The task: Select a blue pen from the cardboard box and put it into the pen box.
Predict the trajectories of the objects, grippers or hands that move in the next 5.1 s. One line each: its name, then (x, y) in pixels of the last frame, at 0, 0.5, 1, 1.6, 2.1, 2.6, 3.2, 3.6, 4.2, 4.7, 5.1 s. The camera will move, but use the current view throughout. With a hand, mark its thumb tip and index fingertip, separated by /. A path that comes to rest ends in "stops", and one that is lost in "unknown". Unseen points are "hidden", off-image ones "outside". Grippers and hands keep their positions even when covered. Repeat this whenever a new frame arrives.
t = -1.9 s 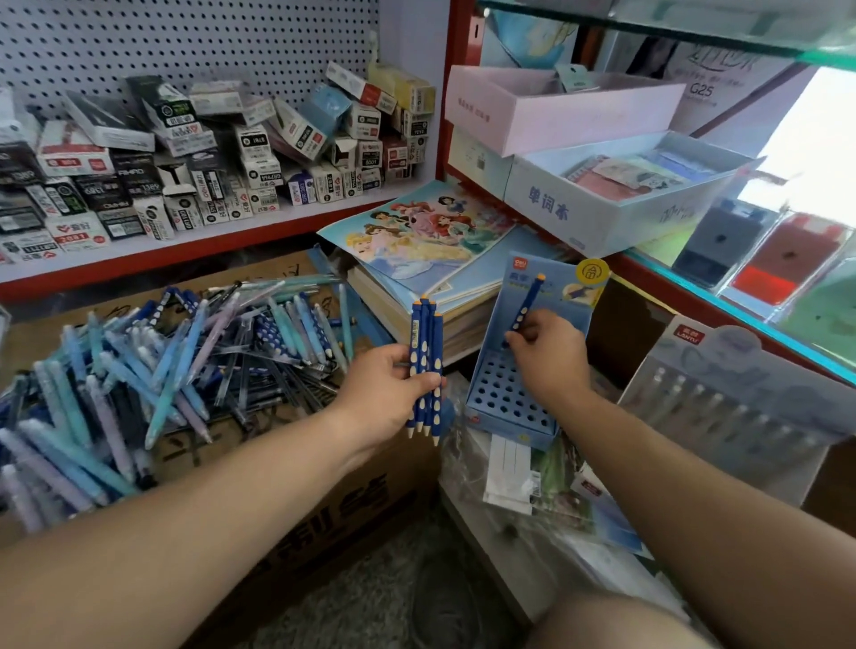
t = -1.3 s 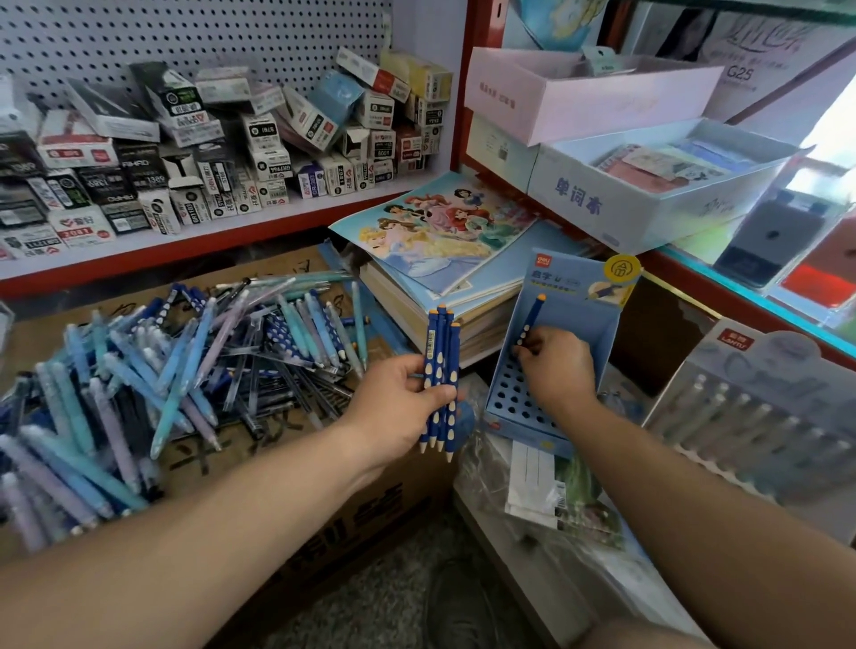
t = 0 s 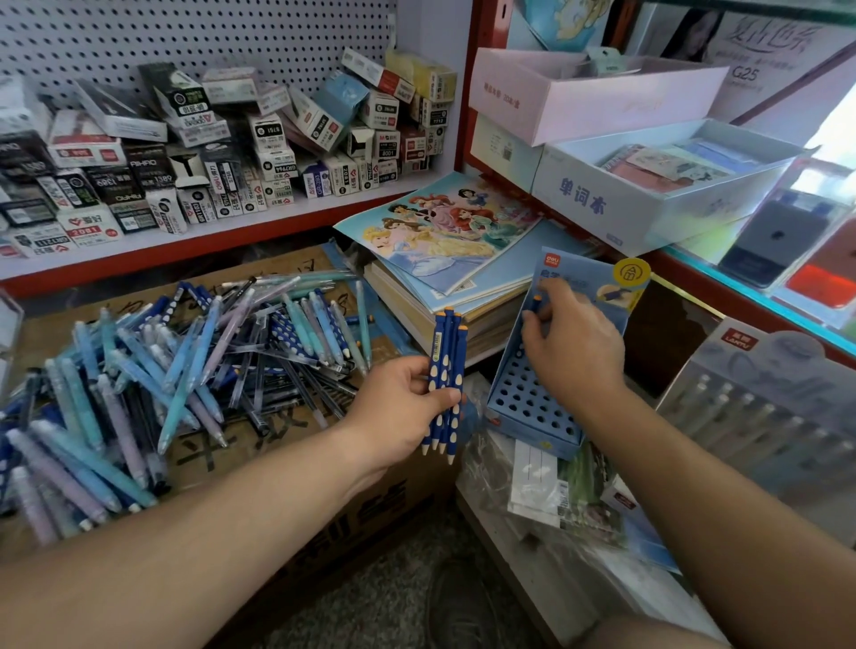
bunch of blue dotted pens: (445, 383) (448, 381) (450, 388) (452, 391) (459, 390) (451, 388) (449, 390) (452, 392) (484, 396) hidden hidden
blue dotted pen: hidden hidden hidden hidden hidden hidden hidden hidden (491, 392) (605, 329) (586, 332)
left hand: (453, 395)/(458, 377) (465, 397)/(465, 381) (463, 404)/(465, 387) (466, 407)/(468, 389) (475, 407)/(478, 390) (465, 401)/(470, 385) (464, 406)/(469, 388) (467, 408)/(472, 391) (501, 417)/(510, 399) (484, 402)/(472, 375) (484, 405)/(476, 384)
right hand: (526, 309)/(536, 291) (523, 322)/(529, 321) (565, 294)/(572, 289) (550, 301)/(555, 296) (519, 319)/(523, 324) (578, 298)/(577, 296) (563, 303)/(566, 297) (572, 309)/(572, 306) (504, 351)/(501, 350) (617, 305)/(613, 298) (597, 312)/(591, 311)

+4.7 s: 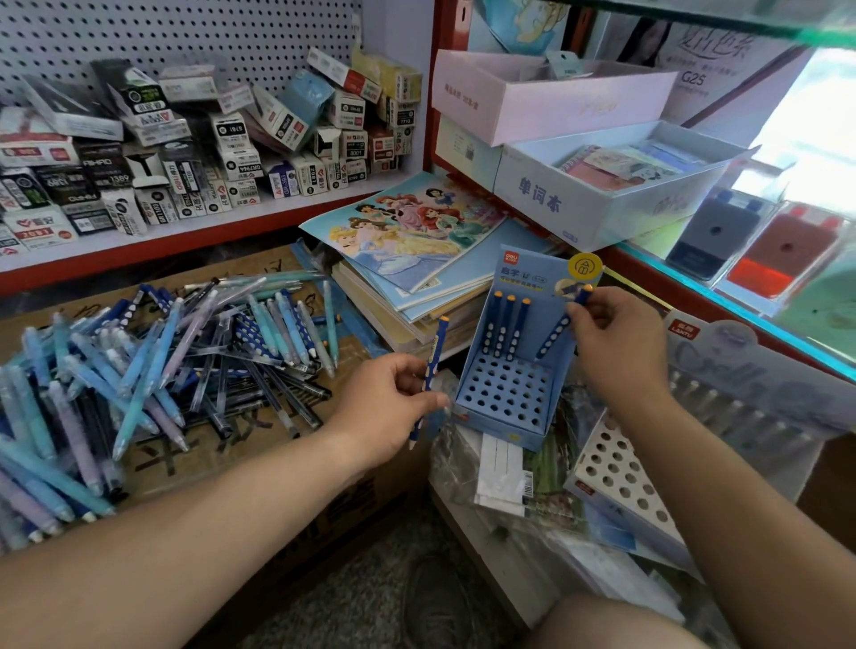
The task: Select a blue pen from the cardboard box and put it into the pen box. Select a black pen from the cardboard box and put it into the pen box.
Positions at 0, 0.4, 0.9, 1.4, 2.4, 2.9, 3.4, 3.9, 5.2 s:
blue dotted pen: (563, 322) (546, 326) (532, 335) stops
blue dotted pen: (429, 377) (435, 385) (434, 387) (454, 384) (552, 333) (546, 338) stops
left hand: (448, 396)/(437, 371) (448, 400)/(440, 380) (448, 400)/(440, 380) (465, 400)/(459, 376) (484, 406)/(477, 353) (483, 405)/(475, 355) (481, 387)/(464, 337) (266, 400)/(233, 341) (191, 441)/(210, 433)
right hand: (573, 300)/(570, 293) (556, 307)/(551, 306) (532, 318)/(538, 325) (489, 346)/(491, 339) (560, 309)/(558, 304) (545, 322)/(554, 315) (548, 320)/(565, 317) (338, 412)/(345, 350) (189, 410)/(204, 409)

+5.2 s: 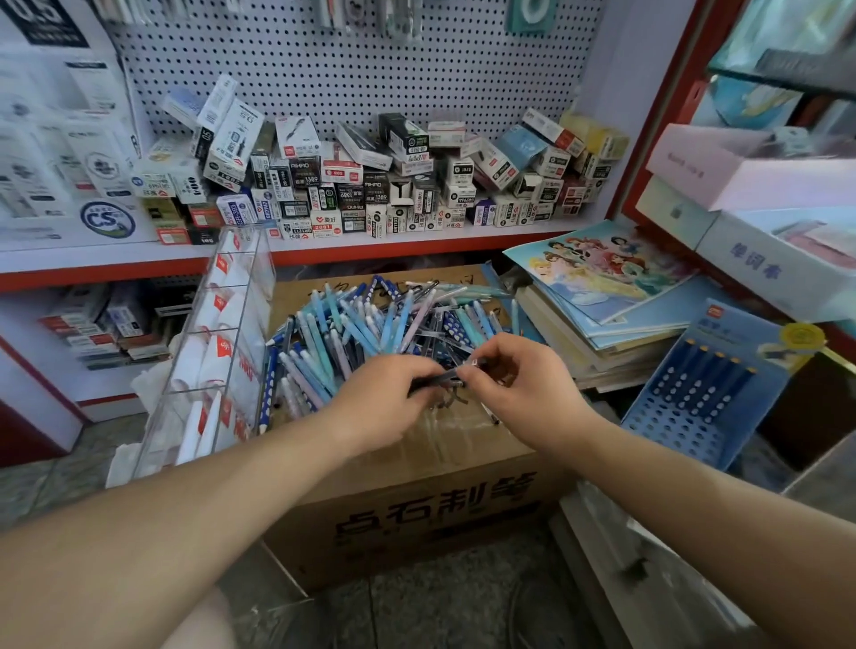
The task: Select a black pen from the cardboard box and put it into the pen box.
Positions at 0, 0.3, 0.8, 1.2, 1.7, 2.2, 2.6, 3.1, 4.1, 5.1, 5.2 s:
bunch of black pens: hidden hidden hidden (423, 401) (391, 402) (393, 383) (395, 367) (377, 368) (421, 399) (389, 385) (395, 385)
black pen with clear barrel: (436, 379) (410, 369) (425, 355) (409, 360) (390, 367) (372, 373) hidden hidden hidden hidden hidden
left hand: (443, 392)/(451, 391) (414, 381)/(419, 386) (424, 369)/(440, 358) (431, 411)/(444, 406) (404, 408)/(410, 397) (383, 370)/(389, 369) (404, 373)/(409, 363) (387, 372)/(392, 362) (427, 410)/(434, 393) (403, 387)/(381, 364) (410, 389)/(385, 366)
right hand: (460, 368)/(469, 370) (472, 413)/(490, 404) (505, 334)/(513, 346) (450, 353)/(456, 361) (416, 355)/(421, 350) (482, 323)/(486, 335) (401, 410)/(415, 399) (424, 393)/(440, 385) (456, 346)/(454, 335) (461, 400)/(463, 405) (466, 410)/(467, 413)

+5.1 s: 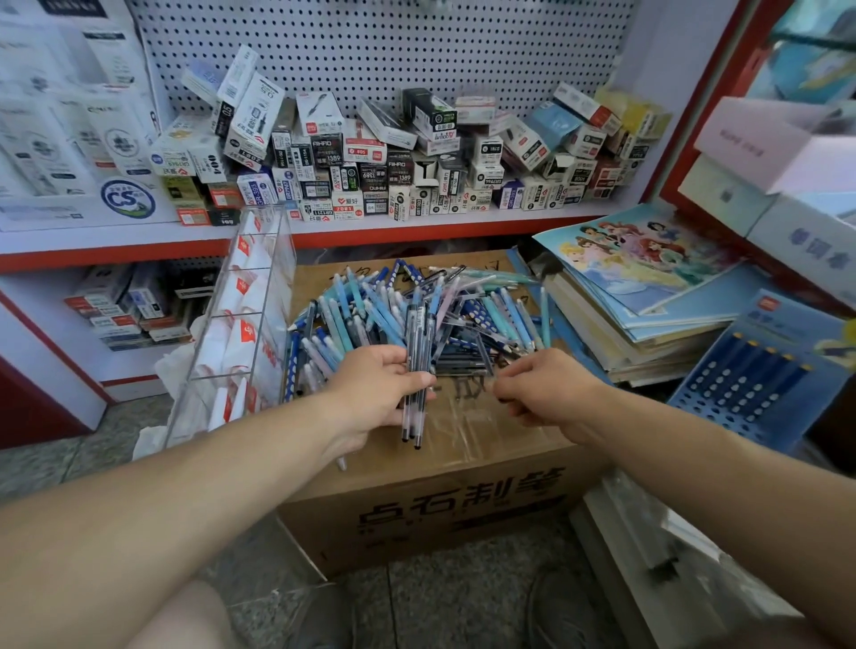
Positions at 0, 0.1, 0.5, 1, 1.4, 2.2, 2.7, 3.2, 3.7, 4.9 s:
bunch of black pens: (416, 375) (422, 375) (446, 363) (428, 358) (426, 361) (426, 358) (431, 356) (433, 360) (600, 333) outside
black pen with clear barrel: hidden hidden hidden hidden hidden hidden (482, 345) (494, 344) (791, 315) outside
left hand: (432, 377)/(407, 352) (439, 379)/(411, 354) (462, 366)/(438, 350) (442, 374)/(441, 355) (441, 372)/(439, 353) (440, 369)/(437, 348) (447, 368)/(442, 349) (453, 369)/(439, 349) (616, 354)/(620, 330) outside
right hand: (491, 392)/(493, 397) (497, 403)/(499, 406) (475, 406)/(474, 409) (460, 379)/(461, 385) (481, 334)/(494, 317) (510, 331)/(514, 331) (510, 359)/(513, 364) (513, 379)/(517, 384) (752, 332)/(754, 354) outside

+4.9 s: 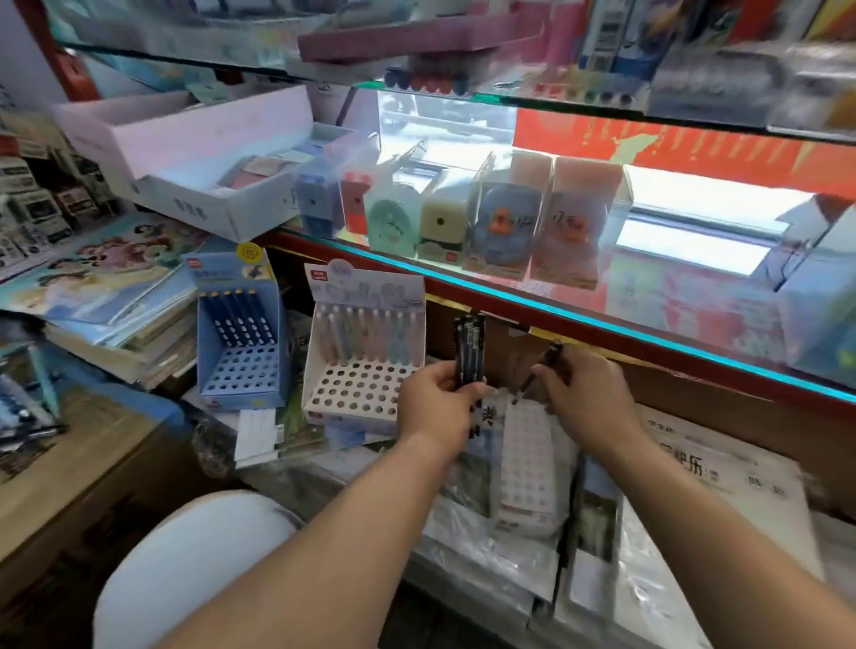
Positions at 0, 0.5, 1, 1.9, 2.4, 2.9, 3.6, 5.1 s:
bunch of black pens: (469, 368) (463, 370) (477, 381) (480, 384) (483, 390) (483, 388) (483, 385) (496, 393)
black pen with clear barrel: (538, 373) (518, 373) stops
black pen with clear barrel: hidden hidden hidden (538, 358) (534, 372) (534, 369) (520, 380) (523, 381)
left hand: (485, 384)/(479, 367) (479, 387)/(477, 368) (491, 396)/(486, 376) (493, 402)/(492, 386) (498, 409)/(495, 394) (498, 407)/(499, 394) (500, 407)/(500, 392) (512, 409)/(513, 393)
right hand: (535, 362)/(539, 367) (512, 370)/(515, 376) (520, 352)/(519, 340) (574, 319)/(583, 311) (544, 353)/(550, 338) (537, 353)/(548, 336) (525, 369)/(528, 350) (539, 371)/(539, 355)

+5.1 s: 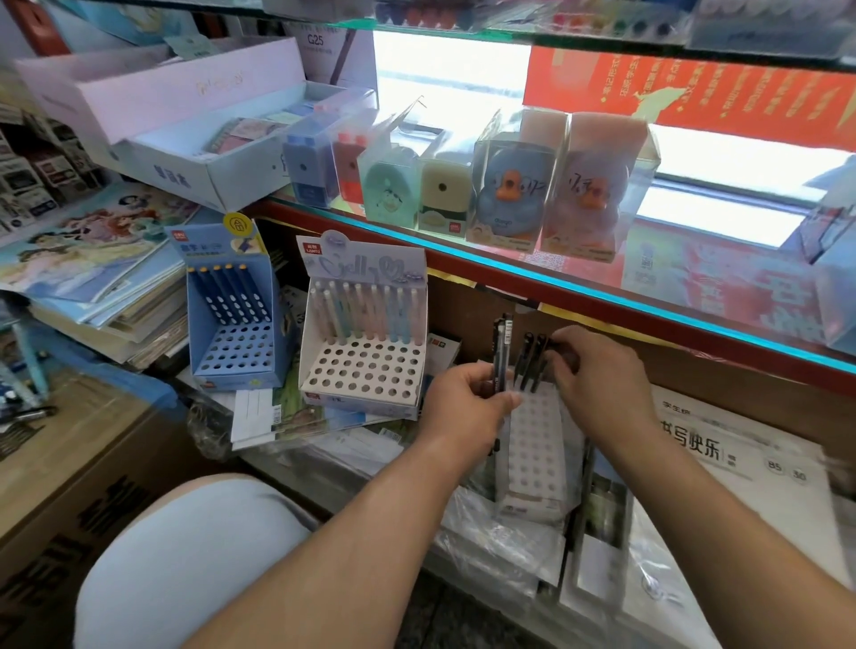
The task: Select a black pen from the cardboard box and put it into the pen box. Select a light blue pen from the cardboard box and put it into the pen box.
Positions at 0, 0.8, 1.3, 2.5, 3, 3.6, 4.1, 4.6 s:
black pen with clear barrel: hidden (573, 342) (560, 361) hidden hidden hidden hidden hidden
black pen with clear barrel: hidden (496, 374) (504, 382) (527, 367) (552, 352) (527, 366) (526, 364) hidden
left hand: (519, 391)/(520, 375) (519, 386)/(514, 366) (514, 402)/(513, 389) (532, 394)/(529, 365) (538, 441)/(505, 405) (535, 444)/(505, 403) (527, 429)/(486, 379) (92, 402)/(14, 300)
right hand: (548, 350)/(548, 333) (598, 301)/(610, 288) (565, 343)/(573, 324) (526, 344)/(532, 317) (563, 330)/(563, 307) (530, 360)/(530, 332) (519, 358)/(523, 321) (170, 413)/(167, 313)

